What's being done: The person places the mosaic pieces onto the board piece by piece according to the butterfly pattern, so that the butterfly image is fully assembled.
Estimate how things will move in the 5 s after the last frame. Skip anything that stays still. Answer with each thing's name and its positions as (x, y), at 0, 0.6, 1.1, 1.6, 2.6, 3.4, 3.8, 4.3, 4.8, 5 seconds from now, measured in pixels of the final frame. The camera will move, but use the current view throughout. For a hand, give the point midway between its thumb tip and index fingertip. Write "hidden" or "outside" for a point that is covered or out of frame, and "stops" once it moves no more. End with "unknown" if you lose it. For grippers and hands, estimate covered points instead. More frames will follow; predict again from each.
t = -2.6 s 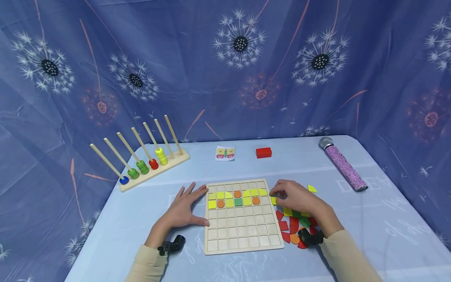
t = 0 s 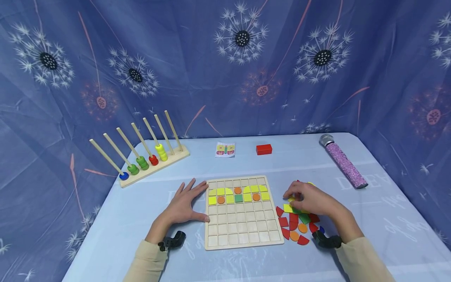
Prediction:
yellow quarter-circle tile: hidden (305, 189) (298, 192) (295, 192) (258, 195) (225, 205) (215, 207) stops
right hand: (288, 203) (308, 190) (301, 195) (297, 196) (259, 200) (226, 209) (218, 210) (213, 213) (216, 212) (220, 212)

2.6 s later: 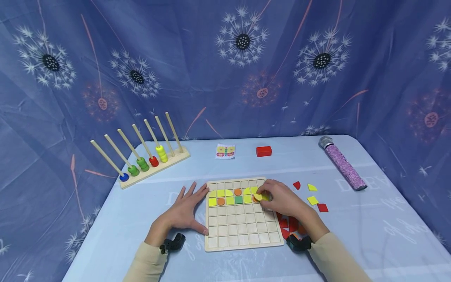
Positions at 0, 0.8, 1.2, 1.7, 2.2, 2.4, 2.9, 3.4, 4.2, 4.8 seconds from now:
yellow quarter-circle tile: (258, 197) (225, 206) (216, 209) stops
right hand: (259, 201) (226, 210) (218, 211) (213, 215) (217, 213) (220, 213) (241, 208) (278, 197) (286, 214) (288, 210)

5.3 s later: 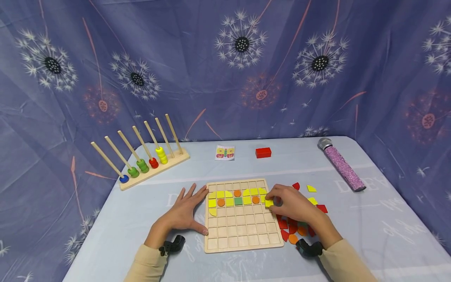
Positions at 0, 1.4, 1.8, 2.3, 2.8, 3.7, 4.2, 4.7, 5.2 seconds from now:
yellow square tile: (268, 203) (225, 210) (221, 211) stops
yellow square tile: (294, 202) (294, 202) (294, 202) (294, 202) (294, 202) (296, 203) (297, 202) (294, 200) (277, 201)
right hand: (268, 208) (224, 212) (221, 214) (228, 211) (254, 209) (295, 206) (298, 204) (295, 204) (278, 205)

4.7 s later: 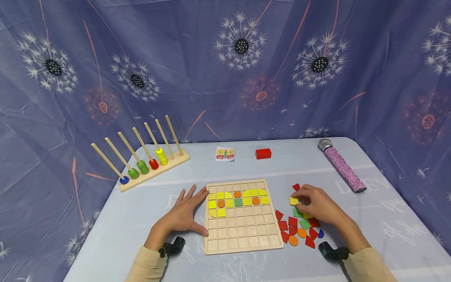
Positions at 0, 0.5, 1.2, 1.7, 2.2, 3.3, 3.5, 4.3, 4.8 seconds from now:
yellow square tile: (294, 201) (277, 202) (247, 206) (234, 211) stops
green square tile: (297, 212) (297, 212) (297, 212) (297, 212) (297, 212) hidden hidden (297, 212) (285, 208)
right hand: (295, 205) (278, 206) (248, 209) (235, 214) (230, 216) (273, 212) (287, 213) (298, 216) (286, 213)

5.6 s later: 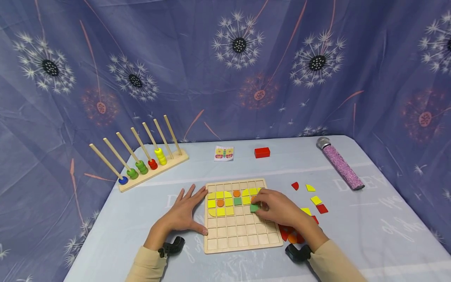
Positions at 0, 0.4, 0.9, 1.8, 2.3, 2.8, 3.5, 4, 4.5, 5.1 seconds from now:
green square tile: (254, 208) (242, 210) (239, 211) stops
yellow square tile: (306, 211) (306, 211) (306, 211) (306, 211) (306, 211) (305, 211) (304, 207) (288, 204) (266, 205) (248, 209)
right hand: (255, 211) (243, 213) (240, 213) (245, 212) (286, 208) (305, 211) (305, 210) (288, 208) (265, 209) (248, 212)

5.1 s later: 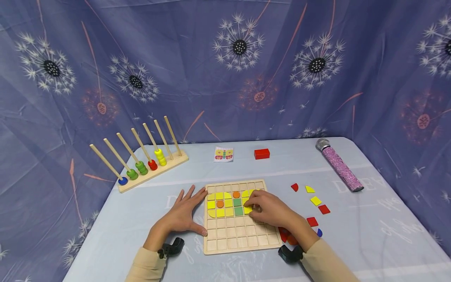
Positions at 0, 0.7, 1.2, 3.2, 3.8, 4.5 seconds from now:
yellow square tile: (316, 201) (316, 201) (316, 201) (316, 200) (301, 201) (271, 204)
right hand: (248, 213) (247, 213) (253, 211) (315, 203) (303, 204) (271, 208)

